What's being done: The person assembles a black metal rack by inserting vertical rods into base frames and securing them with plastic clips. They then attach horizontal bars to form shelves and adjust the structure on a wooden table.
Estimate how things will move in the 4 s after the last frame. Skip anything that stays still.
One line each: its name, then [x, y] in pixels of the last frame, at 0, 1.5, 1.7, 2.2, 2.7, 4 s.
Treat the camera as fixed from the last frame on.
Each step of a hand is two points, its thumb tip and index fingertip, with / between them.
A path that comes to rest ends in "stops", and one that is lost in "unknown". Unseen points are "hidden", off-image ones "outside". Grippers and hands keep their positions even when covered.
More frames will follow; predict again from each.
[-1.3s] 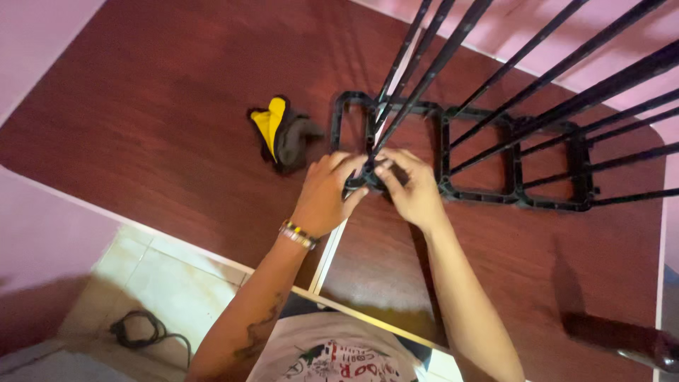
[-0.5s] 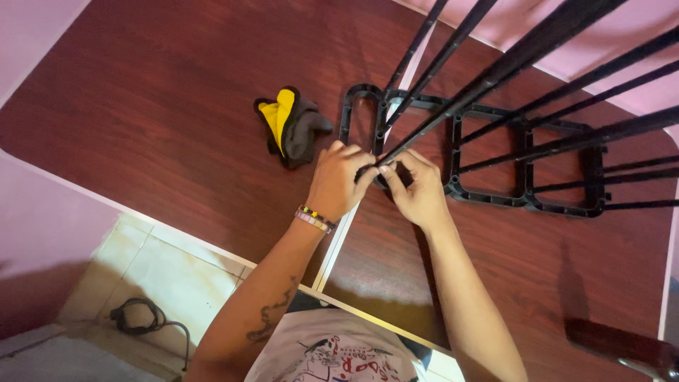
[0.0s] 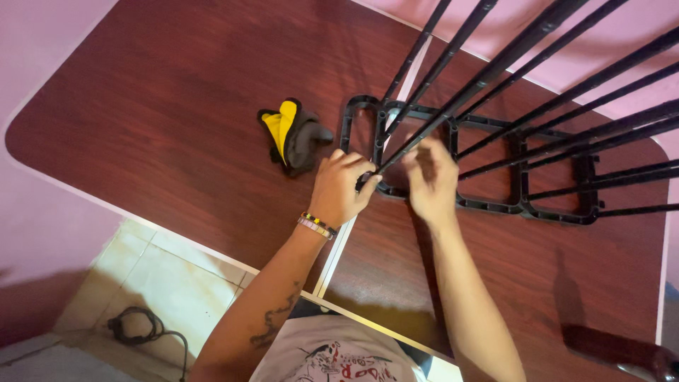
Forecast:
black rack with rods and plastic frame: [465, 155] [465, 163] [466, 164] [467, 164] [468, 163] [480, 151]
left hand: [379, 178]/[375, 173] [382, 115]/[388, 103] [386, 117]/[386, 104] [386, 120]/[387, 113] [386, 179]/[391, 163] [386, 167]/[380, 144]
right hand: [406, 152]/[407, 139] [387, 142]/[393, 138] [387, 141]/[394, 139] [386, 143]/[392, 140] [390, 144]/[392, 142] [483, 189]/[489, 175]

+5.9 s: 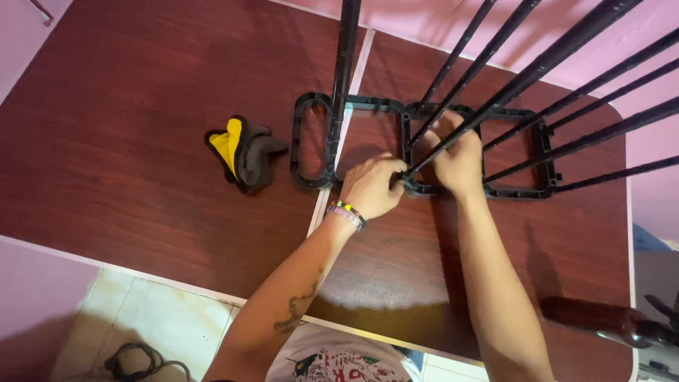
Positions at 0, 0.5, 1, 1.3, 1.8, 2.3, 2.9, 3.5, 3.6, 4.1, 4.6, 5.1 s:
left hand: [403, 183]/[404, 171] [405, 128]/[405, 117] [406, 121]/[407, 115] [410, 120]/[407, 115] [409, 118]/[407, 113] [408, 119]/[405, 112] [411, 118]/[407, 112] [409, 124]/[403, 120] [411, 120]/[403, 119] [410, 126]/[405, 118] [405, 134]/[410, 126] [417, 144]/[411, 137]
right hand: [432, 136]/[437, 117] [419, 121]/[417, 118] [418, 112]/[423, 98] [419, 109]/[423, 105] [417, 159]/[422, 153] [414, 149]/[418, 145] [411, 153]/[417, 146] [417, 106]/[422, 100] [416, 108]/[422, 101] [419, 103]/[420, 96] [440, 110]/[442, 86] [425, 135]/[431, 128]

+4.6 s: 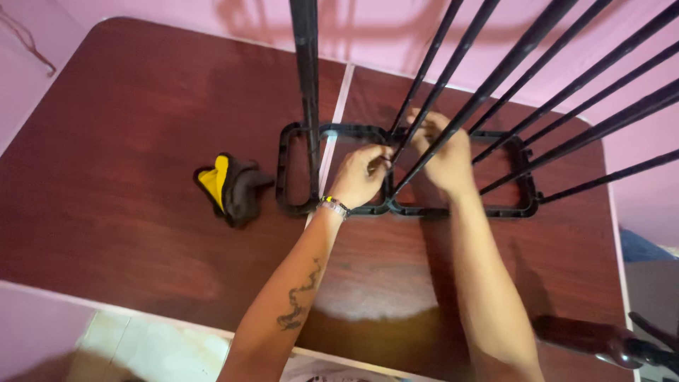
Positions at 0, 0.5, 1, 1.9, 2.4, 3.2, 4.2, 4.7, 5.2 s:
black rack with rods and plastic frame: [405, 170] [409, 172] [408, 171] [402, 172] [413, 167] [424, 170] [409, 157] [405, 176] [404, 180]
left hand: [386, 162]/[390, 154] [398, 171]/[392, 164] [397, 169]/[391, 160] [390, 198]/[389, 192] [509, 288]/[568, 317] [484, 169]/[521, 172] [480, 252]/[512, 263] [390, 183]/[388, 161] [395, 179]/[393, 173]
right hand: [416, 138]/[416, 115] [404, 162]/[409, 155] [401, 162]/[409, 160] [398, 192]/[400, 189] [407, 188]/[415, 188] [412, 196]/[418, 191] [414, 179]/[410, 175] [402, 164]/[405, 154] [395, 147]/[396, 133]

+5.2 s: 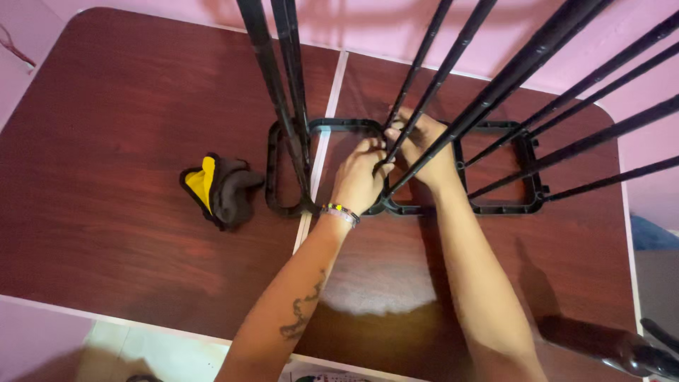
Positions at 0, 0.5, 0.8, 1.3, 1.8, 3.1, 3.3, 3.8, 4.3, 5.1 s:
black rack with rods and plastic frame: [401, 167] [399, 167] [394, 168] [388, 161] [391, 172] [402, 173] [407, 166] [401, 155] [401, 155] [412, 145]
left hand: [392, 166]/[389, 159] [381, 172]/[384, 151] [337, 220]/[336, 210] [306, 185]/[303, 182] [310, 194]/[305, 188] [309, 139]/[311, 118] [311, 133]/[324, 113] [287, 111]/[296, 86] [442, 210]/[449, 191] [451, 192]/[451, 180]
right hand: [390, 131]/[391, 116] [393, 127]/[397, 121] [460, 109]/[458, 105] [293, 182]/[301, 163] [314, 176]/[312, 165] [333, 128]/[334, 111] [325, 124]/[330, 118] [341, 163]/[340, 141] [479, 201]/[489, 184] [461, 181]/[465, 177]

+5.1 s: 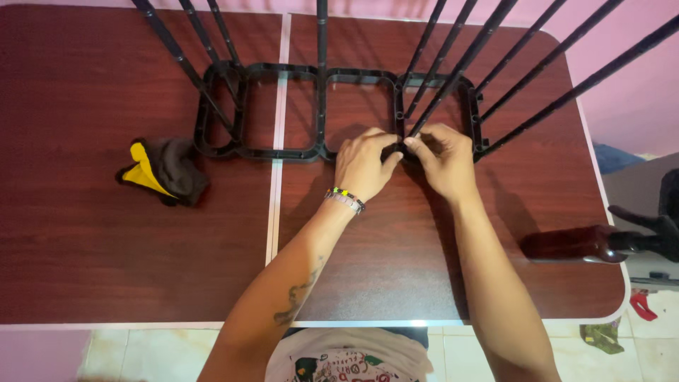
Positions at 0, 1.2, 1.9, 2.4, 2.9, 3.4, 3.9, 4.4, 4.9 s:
left hand: [399, 154]/[398, 141] [396, 149]/[392, 144] [394, 150]/[389, 145] [379, 135]/[385, 125] [395, 103]/[399, 84] [402, 91]/[403, 84] [398, 100]/[398, 87] [400, 94]/[396, 86] [398, 89]/[395, 85]
right hand: [408, 141]/[411, 135] [418, 116]/[418, 102] [405, 108]/[405, 100] [406, 110]/[405, 101] [411, 87]/[407, 81] [413, 84]/[413, 75] [406, 85]/[412, 79] [409, 88]/[412, 81] [406, 116]/[409, 111]

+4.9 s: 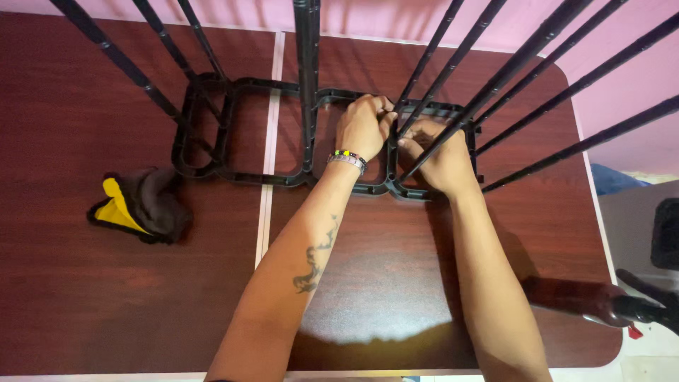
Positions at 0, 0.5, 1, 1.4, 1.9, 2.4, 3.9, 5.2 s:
left hand: [392, 113]/[389, 108] [396, 114]/[388, 113] [395, 117]/[391, 112] [380, 133]/[385, 111] [383, 177]/[388, 169] [390, 177]/[386, 170] [379, 182]/[382, 168] [399, 170]/[384, 158]
right hand: [400, 142]/[403, 137] [394, 142]/[398, 134] [392, 146]/[398, 137] [420, 146]/[409, 135] [403, 170]/[400, 166] [396, 173]/[395, 164] [388, 167]/[391, 162] [514, 168]/[510, 167]

